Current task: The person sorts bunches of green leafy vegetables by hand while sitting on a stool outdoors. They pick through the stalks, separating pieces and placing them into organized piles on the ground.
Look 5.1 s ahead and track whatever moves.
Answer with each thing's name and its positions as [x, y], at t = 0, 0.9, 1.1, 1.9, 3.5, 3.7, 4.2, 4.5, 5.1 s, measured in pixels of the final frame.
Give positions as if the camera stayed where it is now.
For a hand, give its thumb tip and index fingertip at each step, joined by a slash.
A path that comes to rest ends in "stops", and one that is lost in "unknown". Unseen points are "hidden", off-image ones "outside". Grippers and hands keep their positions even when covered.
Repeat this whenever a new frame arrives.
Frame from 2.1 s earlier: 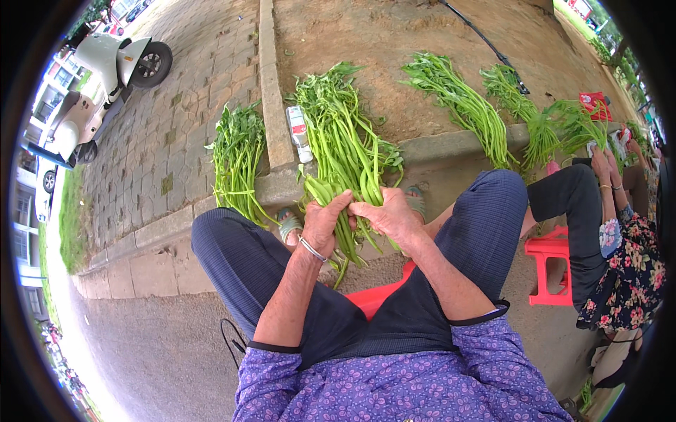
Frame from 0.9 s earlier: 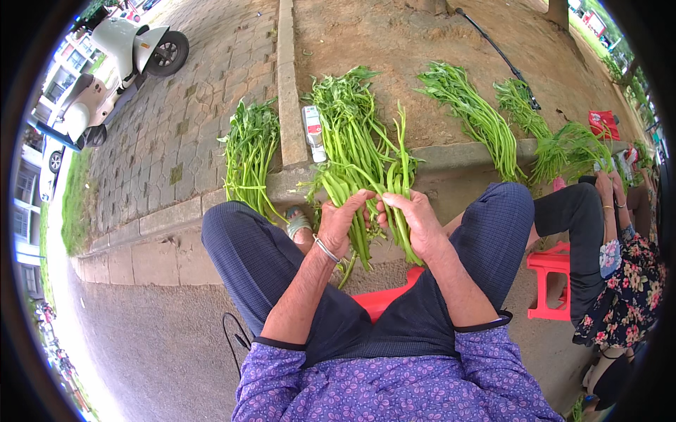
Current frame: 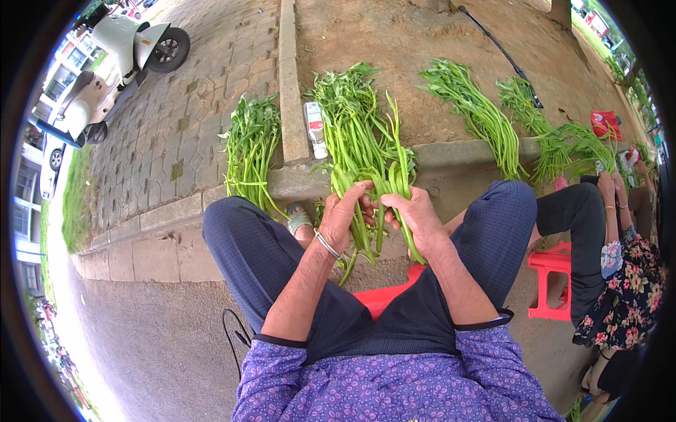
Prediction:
bunch of green water spinach stalks: [374, 190] [372, 194] [372, 193] [396, 185] [381, 191] [381, 191] [410, 179] [410, 178] [380, 194]
left hand: [362, 182]/[372, 188] [359, 182]/[367, 190] [363, 183]/[373, 196] [332, 178]/[339, 187] [369, 188]/[370, 203] [368, 189]/[371, 202] [351, 179]/[360, 184] [350, 179]/[363, 181] [354, 178]/[371, 177]
right hand: [385, 197]/[382, 196] [372, 207]/[373, 205] [367, 213]/[370, 211] [406, 182]/[405, 181] [372, 205]/[370, 195] [376, 203]/[371, 194] [405, 180]/[403, 177] [398, 183]/[397, 180] [363, 208]/[363, 194]

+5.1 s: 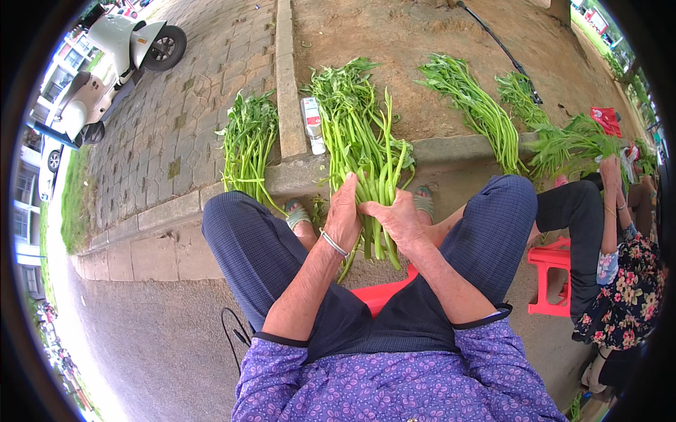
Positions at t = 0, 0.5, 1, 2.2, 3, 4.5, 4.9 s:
bunch of green water spinach stalks: [378, 190] [399, 178] [385, 186] [383, 185] [380, 185] stops
left hand: [352, 174]/[369, 173] [346, 176]/[352, 181] [360, 182]/[362, 184] [358, 177]/[357, 183] [339, 174]/[346, 175] [329, 174]/[336, 172] [343, 173]/[351, 175]
right hand: [361, 204]/[361, 190] [387, 186]/[386, 178] [374, 198]/[372, 187] [374, 197]/[371, 184] [382, 186]/[381, 181] [403, 168]/[391, 182] [403, 168]/[389, 182]

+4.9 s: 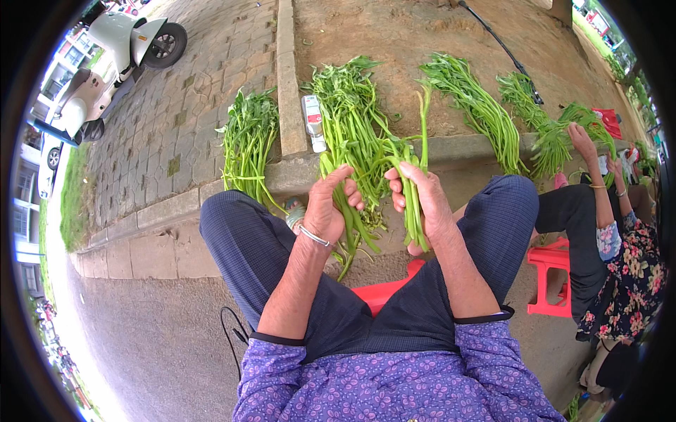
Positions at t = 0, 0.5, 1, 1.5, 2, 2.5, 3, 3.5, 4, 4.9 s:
bunch of green water spinach stalks: [378, 181] [374, 180] [378, 173] [379, 173] [371, 172] [379, 171] [374, 172] [360, 172] [357, 174] [374, 181]
left hand: [345, 168]/[353, 171] [365, 177]/[367, 181] [325, 163]/[337, 163] [322, 163]/[337, 164] [336, 174]/[353, 179] [349, 182]/[367, 190] [345, 178]/[363, 185] [305, 161]/[325, 164] [293, 156]/[310, 156] [381, 190]/[378, 188]
right hand: [406, 164]/[392, 178] [382, 185]/[374, 193] [416, 160]/[405, 165] [419, 158]/[412, 158] [399, 171]/[398, 167] [386, 169]/[386, 162] [380, 175]/[380, 170] [387, 172]/[386, 174] [403, 169]/[403, 174] [378, 176]/[371, 187]

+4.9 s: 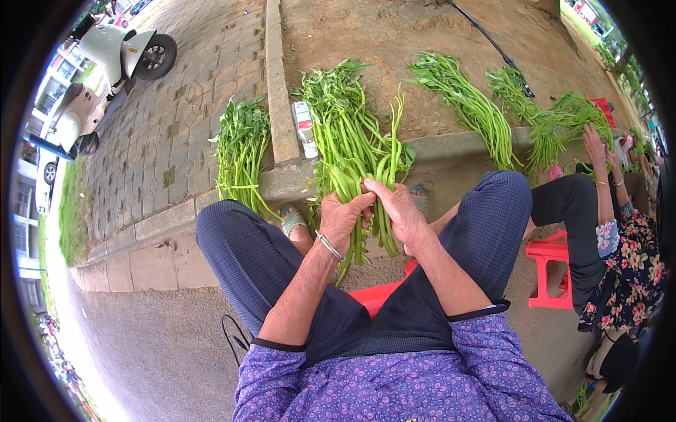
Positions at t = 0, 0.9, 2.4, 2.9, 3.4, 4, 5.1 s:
left hand: [371, 194]/[369, 192] [335, 181]/[341, 177] [328, 182]/[337, 176] [348, 188]/[355, 182] [378, 202]/[377, 201] [351, 187]/[352, 184] [370, 196]/[368, 189]
right hand: [369, 179]/[362, 191] [387, 165]/[368, 168] [422, 152]/[403, 164] [401, 160]/[389, 170] [373, 177]/[372, 196] [384, 177]/[377, 180] [377, 182]/[368, 186]

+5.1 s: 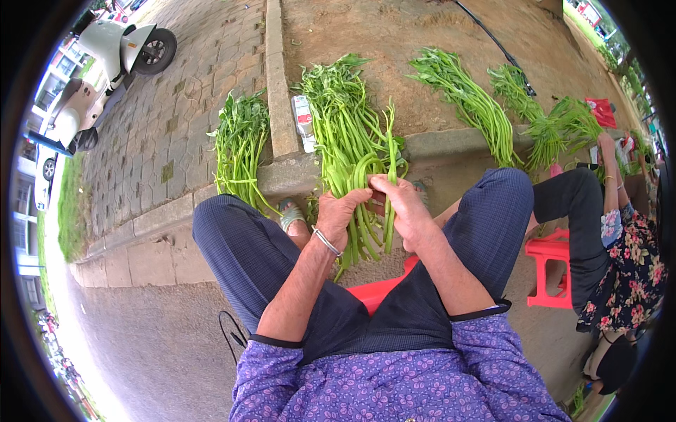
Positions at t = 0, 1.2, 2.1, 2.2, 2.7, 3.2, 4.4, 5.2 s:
left hand: [370, 190]/[368, 182] [385, 202]/[380, 189] [367, 190]/[365, 180] [368, 190]/[366, 182] [370, 189]/[369, 180] [365, 190]/[362, 190] [353, 183]/[358, 182] [312, 161]/[326, 164]
right hand: [377, 176]/[368, 179] [384, 165]/[367, 180] [374, 175]/[366, 182] [377, 176]/[369, 183] [377, 175]/[369, 181] [368, 190]/[364, 198] [367, 191]/[368, 195] [421, 156]/[415, 159]

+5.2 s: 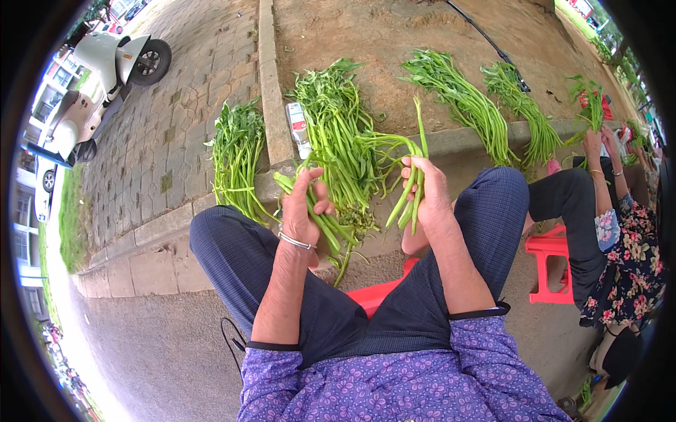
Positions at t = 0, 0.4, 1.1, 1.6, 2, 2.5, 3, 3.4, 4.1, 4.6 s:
bunch of green water spinach stalks: [361, 181] [366, 172] [367, 172] [364, 167] [366, 174] [356, 181] [358, 170] [368, 167] [371, 164] [374, 165]
left hand: [306, 170]/[320, 172] [283, 163]/[304, 166] [310, 170]/[312, 182] [271, 160]/[281, 172] [328, 169]/[332, 169] [352, 178]/[353, 171] [353, 181]/[352, 186] [361, 190]/[361, 196] [365, 200]/[362, 200] [362, 200]/[359, 201]
right hand: [413, 160]/[408, 163] [441, 147]/[426, 147] [446, 149]/[425, 149] [448, 149]/[425, 150] [433, 159]/[411, 164] [402, 188]/[383, 198] [407, 180]/[392, 187] [415, 168]/[399, 174] [424, 158]/[407, 163] unknown

